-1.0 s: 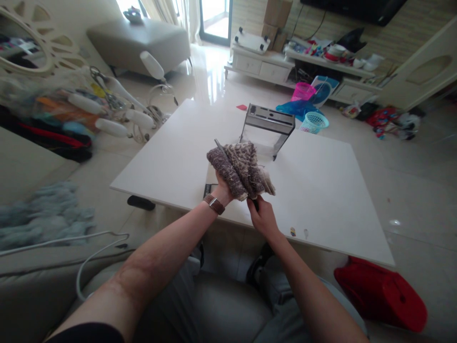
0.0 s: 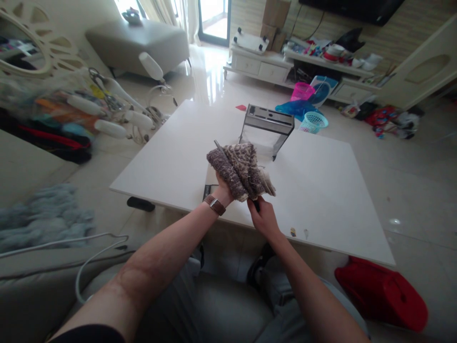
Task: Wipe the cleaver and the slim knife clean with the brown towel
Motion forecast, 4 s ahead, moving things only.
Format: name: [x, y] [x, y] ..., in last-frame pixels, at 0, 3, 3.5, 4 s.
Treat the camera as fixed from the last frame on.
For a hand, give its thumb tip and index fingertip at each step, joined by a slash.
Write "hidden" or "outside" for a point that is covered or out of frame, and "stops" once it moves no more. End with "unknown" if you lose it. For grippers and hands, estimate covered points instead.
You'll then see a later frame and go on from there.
brown towel: [239, 170] [205, 151] [207, 151] [216, 151]
left hand: [222, 161]/[240, 155] [190, 140]/[205, 135] [193, 140]/[208, 133] [199, 145]/[217, 137]

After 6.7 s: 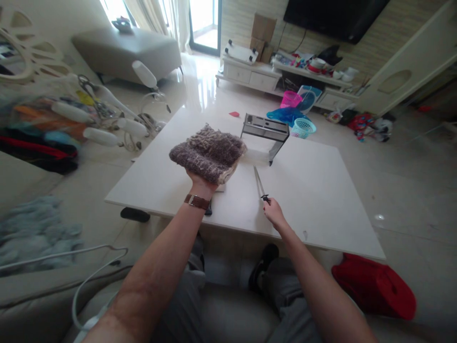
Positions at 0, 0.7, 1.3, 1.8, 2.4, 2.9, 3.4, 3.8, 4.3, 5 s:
brown towel: [208, 155] [226, 158] [261, 190] [307, 197] [294, 206] stops
slim black-handled knife (honing rod): hidden [260, 196] [269, 220] [269, 220] [260, 191] [286, 164] [337, 53] [304, 64] [282, 97] [268, 122]
left hand: [190, 144]/[209, 136] [195, 146]/[221, 140] [253, 174]/[261, 178] [255, 184]/[253, 185] [246, 181]/[245, 186] [246, 177]/[246, 181] [248, 177]/[248, 182] [247, 176]/[248, 180] [246, 175]/[247, 181] [242, 174]/[244, 180]

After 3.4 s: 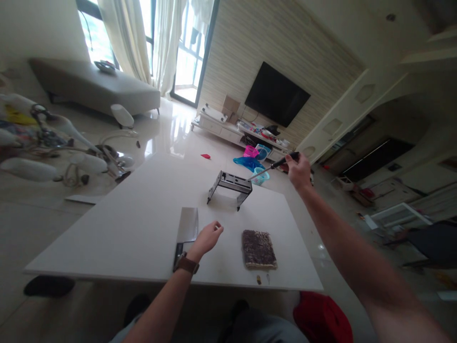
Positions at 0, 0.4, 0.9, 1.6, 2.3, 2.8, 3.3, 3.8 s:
slim black-handled knife (honing rod): [273, 167] [259, 161] [248, 168] [237, 180] stops
left hand: [221, 227]/[221, 231] [221, 226]/[221, 229] [221, 226]/[221, 230] [217, 225]/[218, 229] [217, 225]/[217, 229] [175, 238]/[181, 236] [176, 253]/[183, 257] unknown
right hand: [285, 154]/[287, 157] [267, 147]/[272, 153] [252, 158]/[253, 159] [240, 171]/[242, 171] [239, 170]/[243, 171] [246, 220]/[247, 219] [235, 247]/[233, 245] [239, 241]/[237, 241]

